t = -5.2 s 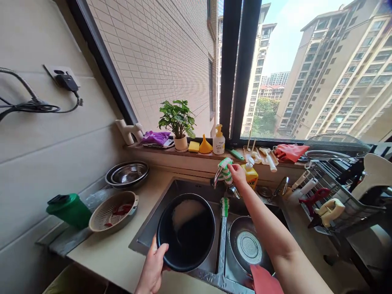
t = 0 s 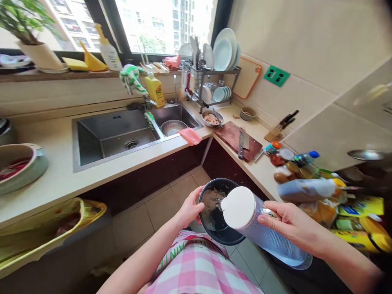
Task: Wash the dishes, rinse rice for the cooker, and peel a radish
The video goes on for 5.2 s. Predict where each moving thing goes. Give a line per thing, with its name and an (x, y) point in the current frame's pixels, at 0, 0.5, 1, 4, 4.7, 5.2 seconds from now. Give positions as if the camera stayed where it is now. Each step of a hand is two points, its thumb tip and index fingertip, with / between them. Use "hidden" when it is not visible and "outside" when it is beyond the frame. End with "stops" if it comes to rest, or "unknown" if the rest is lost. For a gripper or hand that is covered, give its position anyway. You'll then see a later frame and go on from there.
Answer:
black rice cooker inner pot: (220, 212) (186, 162) (171, 131) (118, 118) (116, 124) (107, 124)
clear water pitcher with white lid: (263, 225) (214, 152) (192, 113) (176, 128) stops
left hand: (205, 207)/(208, 187) (170, 164)/(172, 151) (155, 131)/(154, 124) (100, 121)/(92, 113) (98, 119)/(97, 111) (101, 109)/(103, 107)
right hand: (258, 217)/(267, 227) (202, 144)/(212, 149) (179, 107)/(188, 110) unknown

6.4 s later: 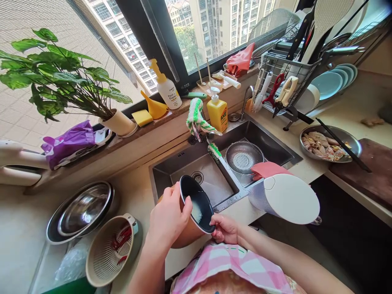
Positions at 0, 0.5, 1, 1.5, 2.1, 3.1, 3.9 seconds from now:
black rice cooker inner pot: (190, 212) (191, 211) (191, 211) (191, 210) (197, 197) (205, 202) (215, 212)
clear water pitcher with white lid: (284, 198) (284, 198) (284, 198) (284, 198) (284, 198) (261, 190) (266, 209)
left hand: (186, 196)/(181, 183) (189, 195)/(183, 182) (191, 194)/(184, 182) (191, 194)/(185, 181) (181, 200)/(176, 188) (193, 218)/(180, 199) (201, 222)/(191, 197)
right hand: (212, 225)/(212, 227) (212, 225)/(211, 227) (210, 227)/(212, 229) (210, 227)/(213, 229) (215, 212)/(213, 203) (279, 197)/(288, 204) (250, 200)/(268, 206)

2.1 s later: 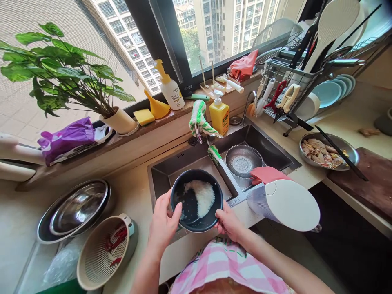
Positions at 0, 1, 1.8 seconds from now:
black rice cooker inner pot: (197, 200) (204, 205) (215, 216)
clear water pitcher with white lid: (284, 204) (262, 195) (268, 216)
left hand: (181, 202)/(176, 190) (191, 221)/(179, 202) (200, 226)/(191, 200)
right hand: (214, 216)/(212, 207) (280, 204)/(288, 211) (251, 205)/(269, 212)

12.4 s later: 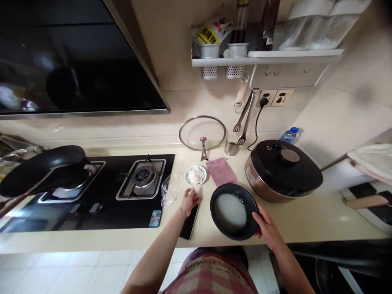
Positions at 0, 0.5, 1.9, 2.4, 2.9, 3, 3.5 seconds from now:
small white bowl of cooked rice: (195, 176) (199, 178) (224, 191) (200, 189) (212, 190) (217, 191) (225, 197)
left hand: (196, 189)/(195, 188) (200, 187)/(195, 178) (226, 202)/(216, 189) (203, 201)/(192, 190) (215, 202)/(203, 191) (222, 203)/(209, 192) (235, 211)/(221, 197)
right hand: (251, 214)/(253, 205) (255, 194)/(252, 189) (239, 196)/(238, 193) (238, 217)/(233, 217) (229, 201)/(229, 196) (225, 199)/(227, 185) (231, 204)/(231, 184)

